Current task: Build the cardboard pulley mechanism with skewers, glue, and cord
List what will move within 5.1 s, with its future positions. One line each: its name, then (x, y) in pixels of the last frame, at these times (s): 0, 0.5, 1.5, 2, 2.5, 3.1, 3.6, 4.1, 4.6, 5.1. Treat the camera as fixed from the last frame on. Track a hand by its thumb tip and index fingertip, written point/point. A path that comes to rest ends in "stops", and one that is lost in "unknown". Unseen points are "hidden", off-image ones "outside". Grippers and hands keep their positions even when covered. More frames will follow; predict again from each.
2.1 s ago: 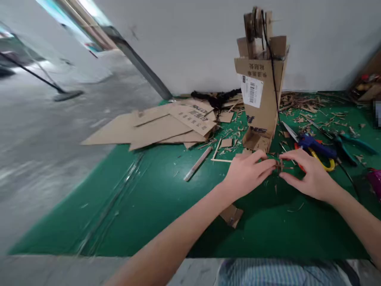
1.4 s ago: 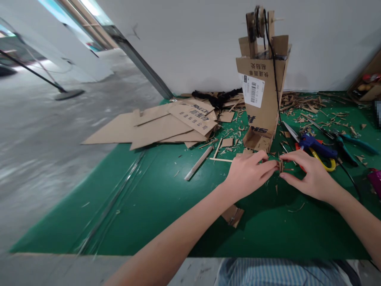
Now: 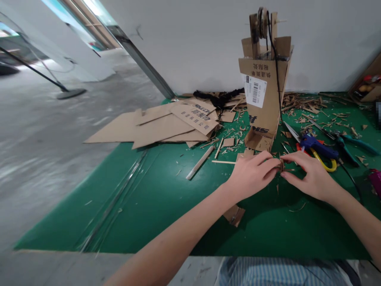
thin wooden skewer: (249, 164) (250, 164) (255, 169) (255, 169) (255, 170) (256, 170) (255, 170) (247, 156) (242, 153) (245, 143)
large cardboard disc: (281, 165) (276, 157) (278, 162) (279, 162) (279, 163) (280, 164) (279, 163) (268, 148) (266, 145) (252, 121)
left hand: (275, 167)/(277, 165) (267, 158)/(268, 161) (273, 163)/(270, 166) (274, 164)/(270, 168) (274, 165)/(269, 170) (276, 167)/(271, 170) (276, 167)/(270, 170) (259, 151)/(262, 153) (259, 151)/(262, 149) (250, 132)/(249, 134)
right hand: (282, 174)/(279, 161) (284, 168)/(284, 149) (282, 166)/(277, 155) (282, 168)/(278, 152) (282, 169)/(279, 153) (282, 170)/(278, 154) (281, 170)/(278, 155) (306, 149)/(298, 137) (296, 158)/(292, 148) (272, 175)/(270, 176)

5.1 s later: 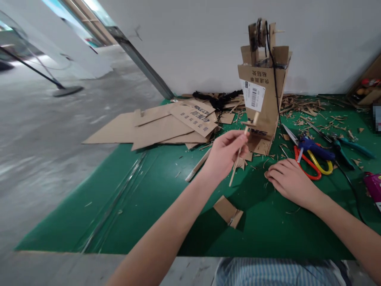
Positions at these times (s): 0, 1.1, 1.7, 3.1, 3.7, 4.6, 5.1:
thin wooden skewer: (243, 146) (242, 143) (248, 146) (247, 144) (248, 131) (244, 140) (250, 134)
large cardboard disc: (250, 125) (220, 124) (229, 127) (230, 127) (234, 113) (231, 126) (236, 119)
small cardboard disc: (267, 175) (272, 168) (273, 173) (273, 166) (274, 167) (272, 170) (275, 165)
left hand: (248, 136)/(248, 138) (229, 130)/(229, 131) (240, 136)/(240, 136) (250, 139)/(246, 144) (281, 178)/(280, 158) (238, 128)/(242, 136) (240, 133)/(227, 143)
right hand: (270, 177)/(267, 178) (274, 167)/(271, 166) (272, 170)/(269, 171) (274, 169)/(271, 162) (274, 168)/(273, 163) (270, 170)/(274, 168) (276, 166)/(278, 163)

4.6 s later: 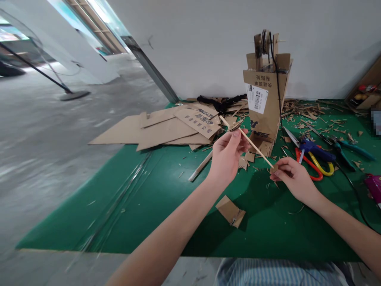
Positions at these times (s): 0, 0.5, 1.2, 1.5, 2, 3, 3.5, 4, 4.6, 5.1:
thin wooden skewer: (248, 140) (253, 135) (249, 140) (249, 139) (249, 140) (253, 135) (254, 129) (252, 134) (251, 138) (249, 141)
large cardboard disc: (236, 126) (240, 121) (234, 128) (234, 127) (234, 128) (241, 121) (243, 113) (239, 116) (239, 122) (237, 125)
small cardboard disc: (274, 169) (277, 165) (277, 166) (277, 165) (276, 167) (278, 166) (278, 165) (262, 151) (244, 131) (245, 133)
left hand: (242, 128)/(246, 136) (243, 133)/(231, 143) (233, 132)/(229, 134) (233, 132)/(230, 133) (231, 132)/(230, 134) (237, 137)/(231, 135) (284, 174)/(282, 170) (270, 149)/(263, 155) (248, 134)/(250, 135) (250, 134)/(247, 139)
right hand: (272, 170)/(276, 169) (278, 166)/(280, 164) (276, 167)/(279, 166) (277, 166)/(279, 165) (275, 168)/(278, 168) (277, 166)/(280, 165) (278, 166)/(282, 164) (273, 171)/(282, 166) (272, 172)/(275, 170) (270, 174)/(271, 174)

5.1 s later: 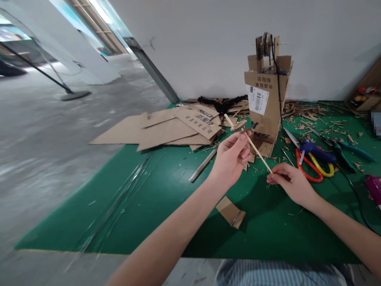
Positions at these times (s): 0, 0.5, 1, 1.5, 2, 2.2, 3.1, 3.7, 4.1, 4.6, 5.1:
thin wooden skewer: (249, 141) (259, 145) (275, 132) (273, 135) (272, 136) (273, 138) (276, 141) (275, 142) (276, 143) (275, 140) (276, 139)
large cardboard disc: (238, 126) (248, 125) (276, 104) (273, 108) stops
small cardboard disc: (246, 134) (252, 134) (274, 115) stops
left hand: (250, 135)/(248, 140) (261, 138)/(258, 141) (281, 121)/(280, 127) (279, 120)/(280, 128) (277, 121)/(277, 129) (278, 120)/(280, 131) (279, 122)/(281, 128) (277, 123)/(280, 128) (283, 123)/(282, 131) (280, 124)/(281, 128) (280, 124)/(280, 129)
right hand: (270, 175)/(272, 175) (275, 171)/(274, 166) (267, 120)/(274, 119) (265, 117)/(266, 117) (266, 119)/(266, 121) (266, 116)/(264, 121) (271, 112)/(264, 121) (271, 111)/(267, 121) (270, 113)/(267, 120) (271, 113)/(269, 120) (269, 116)/(270, 119)

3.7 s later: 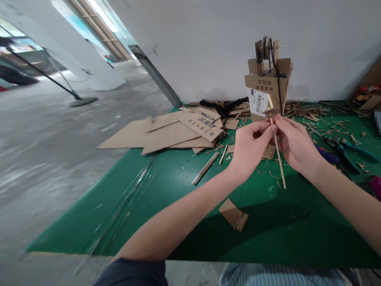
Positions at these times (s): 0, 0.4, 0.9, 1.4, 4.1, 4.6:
thin wooden skewer: (277, 144) (277, 145) (277, 142) (277, 141) (272, 137) (274, 135)
large cardboard disc: (271, 112) (271, 112) (274, 112) (274, 111) (266, 102) (270, 106)
small cardboard disc: (271, 117) (271, 117) (272, 117) (273, 117) (267, 106) (270, 110)
blue hot glue gun: (326, 156) (326, 156) (326, 156) (326, 156) (326, 156) (314, 148)
left hand: (279, 125)/(282, 130) (284, 124)/(283, 133) (281, 126)/(282, 129) (281, 126)/(281, 131) (275, 125)/(276, 124) (276, 127)/(277, 126)
right hand: (272, 114)/(268, 123) (271, 115)/(269, 122) (272, 115)/(270, 122) (270, 118)/(271, 121) (298, 183)/(317, 192) (316, 151)/(318, 144)

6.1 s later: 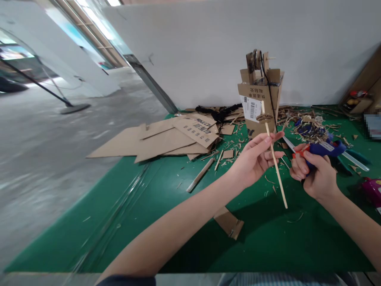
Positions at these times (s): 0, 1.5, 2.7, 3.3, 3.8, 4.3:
thin wooden skewer: (274, 154) (280, 161) (278, 157) stops
large cardboard disc: (264, 117) (283, 130) (281, 128) (284, 130) stops
small cardboard disc: (265, 120) (283, 132) (280, 130) (283, 132) stops
blue hot glue gun: (323, 150) (326, 139) (345, 121) (347, 123) (350, 124) (350, 129)
left hand: (273, 137)/(273, 139) (288, 150)/(286, 151) (283, 147)/(283, 148) (285, 149)/(284, 151) (287, 151)/(284, 153) (284, 148)/(282, 150)
right hand: (303, 151)/(296, 151) (293, 149)/(307, 137) (322, 137)/(330, 126) (321, 131)/(337, 128) (320, 132)/(331, 128) (327, 127)/(324, 129)

